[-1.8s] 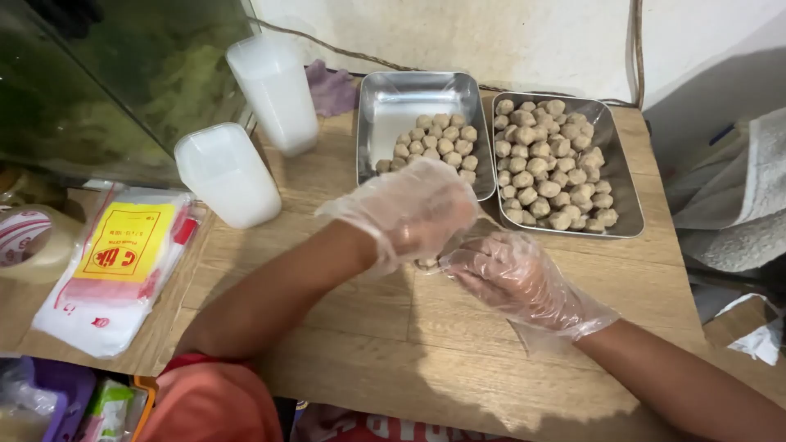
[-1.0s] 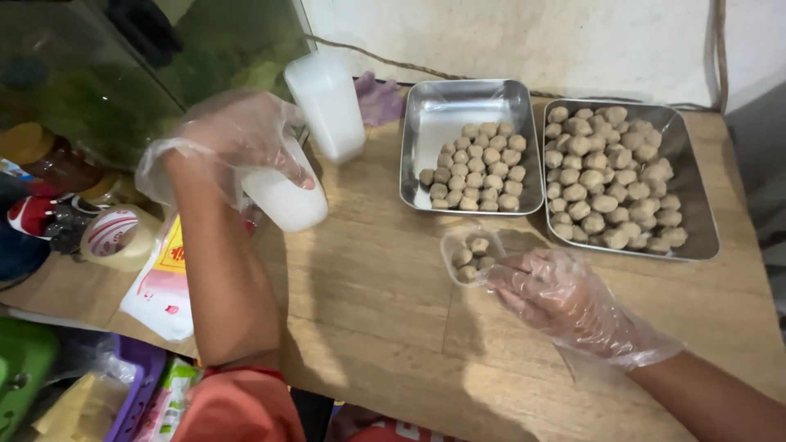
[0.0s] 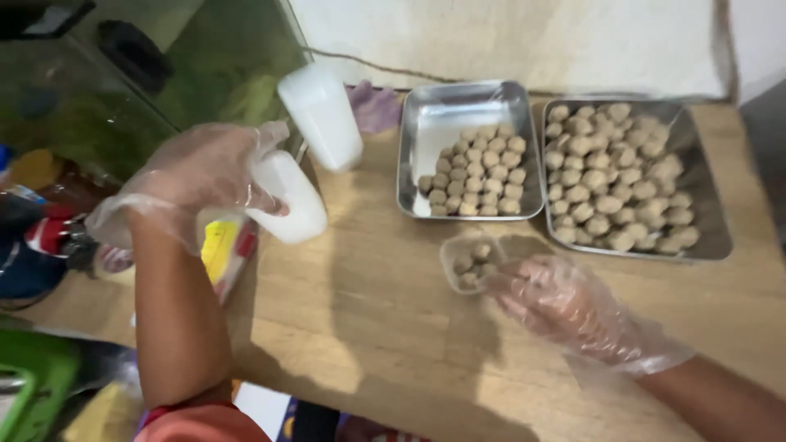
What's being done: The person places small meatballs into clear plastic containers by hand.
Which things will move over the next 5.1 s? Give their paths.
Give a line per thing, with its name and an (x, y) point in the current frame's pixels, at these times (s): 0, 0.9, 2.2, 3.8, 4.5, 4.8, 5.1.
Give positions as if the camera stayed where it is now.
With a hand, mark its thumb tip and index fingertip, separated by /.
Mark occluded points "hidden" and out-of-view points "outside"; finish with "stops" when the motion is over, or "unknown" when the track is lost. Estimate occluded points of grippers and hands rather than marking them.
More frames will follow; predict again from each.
stack of clear plastic lids: (289, 199) (320, 189) (310, 180) stops
small clear plastic container: (473, 264) (473, 264) (463, 269) (526, 317) (584, 376) (584, 376) hidden
clear plastic lid: hidden (302, 164) (461, 263) (528, 313) (584, 373) (584, 373) hidden
small clear plastic container: hidden hidden hidden (294, 69) (300, 103) (390, 158) (460, 226)
left hand: (272, 221)/(275, 170) (312, 207)/(312, 124) (479, 309)/(473, 241) (501, 348)/(518, 320) (504, 389)/(546, 361) (489, 375)/(523, 371) (468, 340)/(482, 357)
right hand: (511, 269)/(482, 269) (500, 291)/(493, 286) (511, 308)/(502, 309) (311, 74)/(291, 93) (304, 152)/(315, 155) (380, 188)/(384, 191) (459, 275)/(449, 257)

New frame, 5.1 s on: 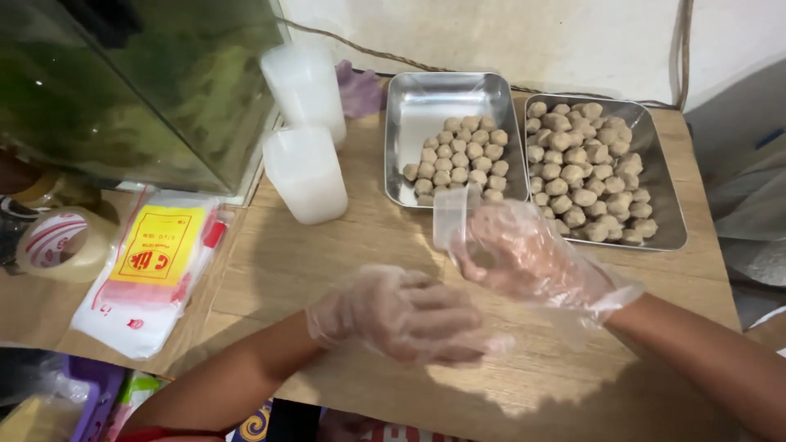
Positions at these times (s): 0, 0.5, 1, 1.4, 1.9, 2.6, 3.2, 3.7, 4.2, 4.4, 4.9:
small clear plastic container: (456, 219) (479, 263) (467, 255) (471, 252) (473, 248) (470, 249) (470, 253) (469, 253) (466, 252) (466, 251) (469, 262)
small meatball: (410, 172) (430, 192) (452, 213) (471, 231) (472, 246) stops
small meatball: hidden hidden hidden hidden hidden (443, 190) (472, 238) (460, 253) (452, 254) stops
small meatball: hidden hidden hidden hidden hidden hidden hidden hidden (438, 193) (439, 193) (468, 261)
left hand: (466, 332)/(489, 350) (383, 212)/(400, 163) (401, 241)/(386, 193) (470, 224)/(478, 235) (465, 201)/(480, 214) (427, 171)/(404, 171) (481, 234)/(486, 229) (457, 235)/(453, 232) (415, 204)/(402, 205) (416, 185)/(405, 197) (472, 251)/(461, 248)
right hand: (454, 268)/(445, 250) (506, 314)/(480, 293) (510, 254)/(469, 276) (506, 246)/(480, 241) (506, 243)/(463, 251) (512, 248)/(461, 266) (507, 251)/(467, 252) (498, 247)/(459, 259) (478, 260)/(458, 274) (479, 263)/(458, 274) (487, 289)/(485, 281)

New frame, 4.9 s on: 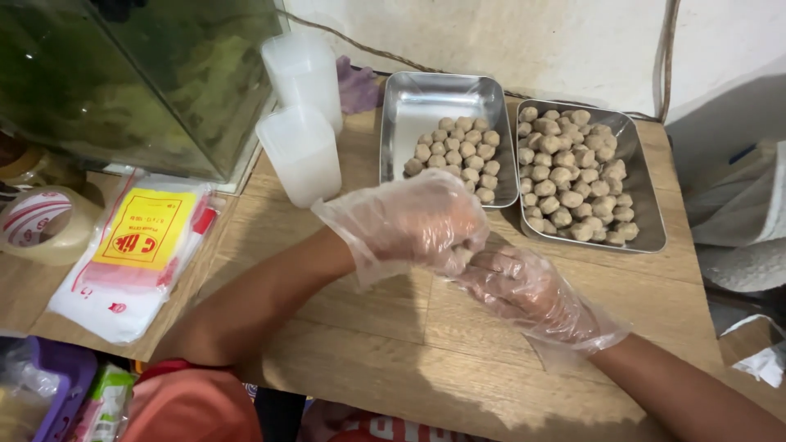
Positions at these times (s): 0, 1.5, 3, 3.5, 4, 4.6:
small clear plastic container: (457, 262) (459, 261) (454, 254) (455, 258) (470, 266) (469, 274)
clear plastic lid: hidden hidden hidden (340, 137) (465, 250) (470, 270)
small meatball: (457, 259) hidden (439, 270) (439, 270) hidden hidden
left hand: (461, 249)/(450, 246) (454, 266)/(461, 247) (316, 176)/(281, 125) (343, 187)/(367, 139) (458, 280)/(475, 215) (456, 310)/(472, 246)
right hand: (474, 288)/(472, 281) (472, 285)/(481, 264) (467, 278)/(458, 271) (502, 280)/(478, 261) (511, 272)/(504, 259) (506, 256)/(492, 238)

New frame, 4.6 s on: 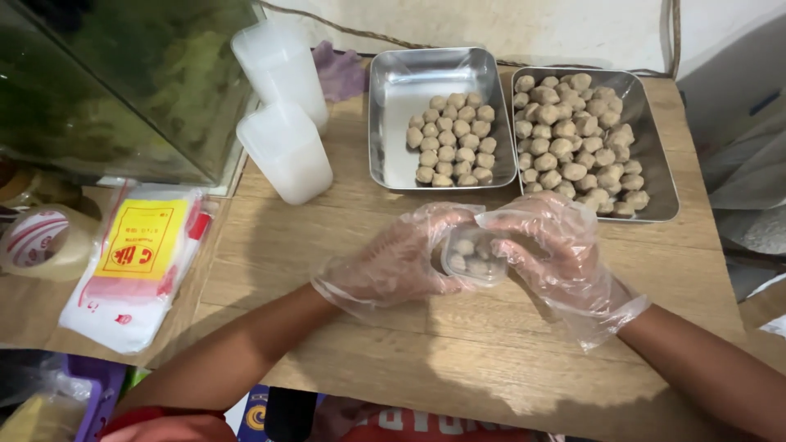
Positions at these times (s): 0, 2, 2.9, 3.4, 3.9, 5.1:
small clear plastic container: (473, 257) (538, 322) hidden hidden hidden hidden
clear plastic lid: (474, 253) (538, 319) hidden hidden hidden hidden
small clear plastic container: hidden (264, 4) (413, 182) (446, 235) (448, 234) (460, 221)
left hand: (463, 294)/(476, 227) (492, 330)/(521, 305) (498, 309)/(534, 333) (454, 196)/(446, 169) (396, 107)/(377, 120) (443, 218)/(446, 204)
right hand: (510, 235)/(494, 218) (294, 44)/(286, 35) (456, 235)/(436, 187) (452, 257)/(471, 242) (461, 279)/(481, 260) (479, 197)/(430, 216)

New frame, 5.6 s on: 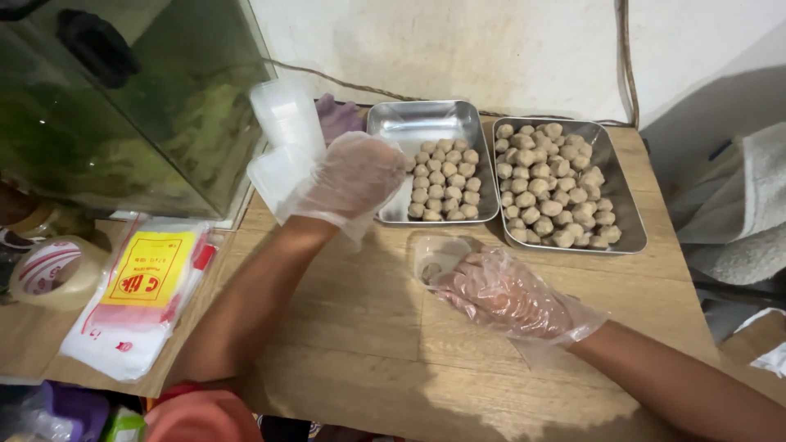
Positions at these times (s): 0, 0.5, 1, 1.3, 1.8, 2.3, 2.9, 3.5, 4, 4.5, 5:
small clear plastic container: (440, 260) (435, 261) (436, 262) (438, 265) (436, 266) (435, 266) (437, 270) (432, 275) stops
small meatball: hidden hidden (419, 168) (447, 233) (445, 268) (445, 268) hidden hidden hidden hidden hidden
small meatball: hidden hidden hidden hidden hidden (416, 204) (435, 262) (431, 286) stops
small meatball: hidden hidden hidden hidden hidden hidden hidden hidden (410, 164) (417, 238) (413, 265)
left hand: (379, 155)/(364, 180) (402, 157)/(403, 177) (413, 165)/(408, 170) (438, 233)/(438, 226) (424, 184)/(418, 191) (426, 201)/(414, 194) (432, 243)/(456, 252) (415, 182)/(405, 180) (400, 171)/(392, 178) (418, 230)/(411, 227) (378, 232)/(394, 225)
right hand: (466, 238)/(426, 281) (464, 249)/(424, 274) (461, 250)/(422, 276) (460, 251)/(422, 276) (458, 256)/(421, 278) (455, 257)/(420, 279) (453, 257)/(417, 278) (446, 304)/(436, 290) (435, 306)/(424, 273) (446, 298)/(447, 265) (438, 295)/(433, 266)

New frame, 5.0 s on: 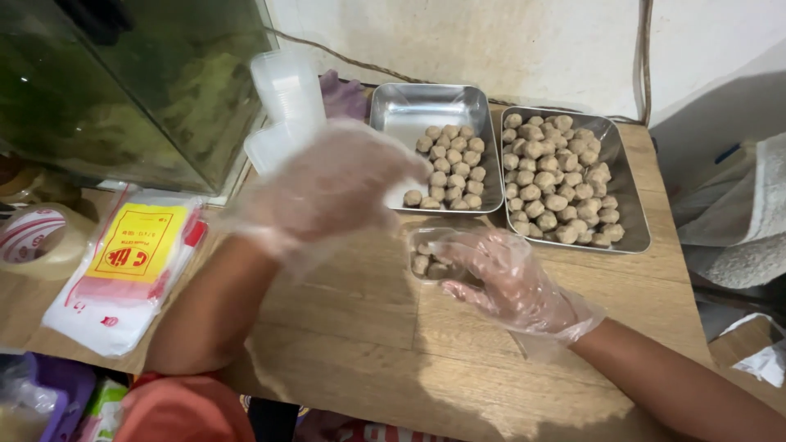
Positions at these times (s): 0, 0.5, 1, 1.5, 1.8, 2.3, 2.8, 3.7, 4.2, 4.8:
clear plastic lid: hidden hidden hidden hidden hidden (305, 138) (333, 134) (459, 239) (432, 252) (431, 255)
left hand: (387, 212)/(405, 205) (296, 193)/(266, 140) (292, 188)/(290, 110) (281, 172)/(307, 143) (284, 178)/(292, 142) (278, 163)/(299, 145) (309, 157)/(335, 142) (436, 231)/(458, 182) (394, 261)/(401, 236) (406, 289)/(392, 264)
right hand: (442, 280)/(439, 251) (439, 287)/(428, 249) (442, 287)/(428, 256) (443, 290)/(428, 257) (442, 291)/(426, 258) (443, 291)/(427, 257) (444, 265)/(439, 239) (446, 263)/(468, 198) (444, 288)/(422, 238) (438, 246)/(430, 231)

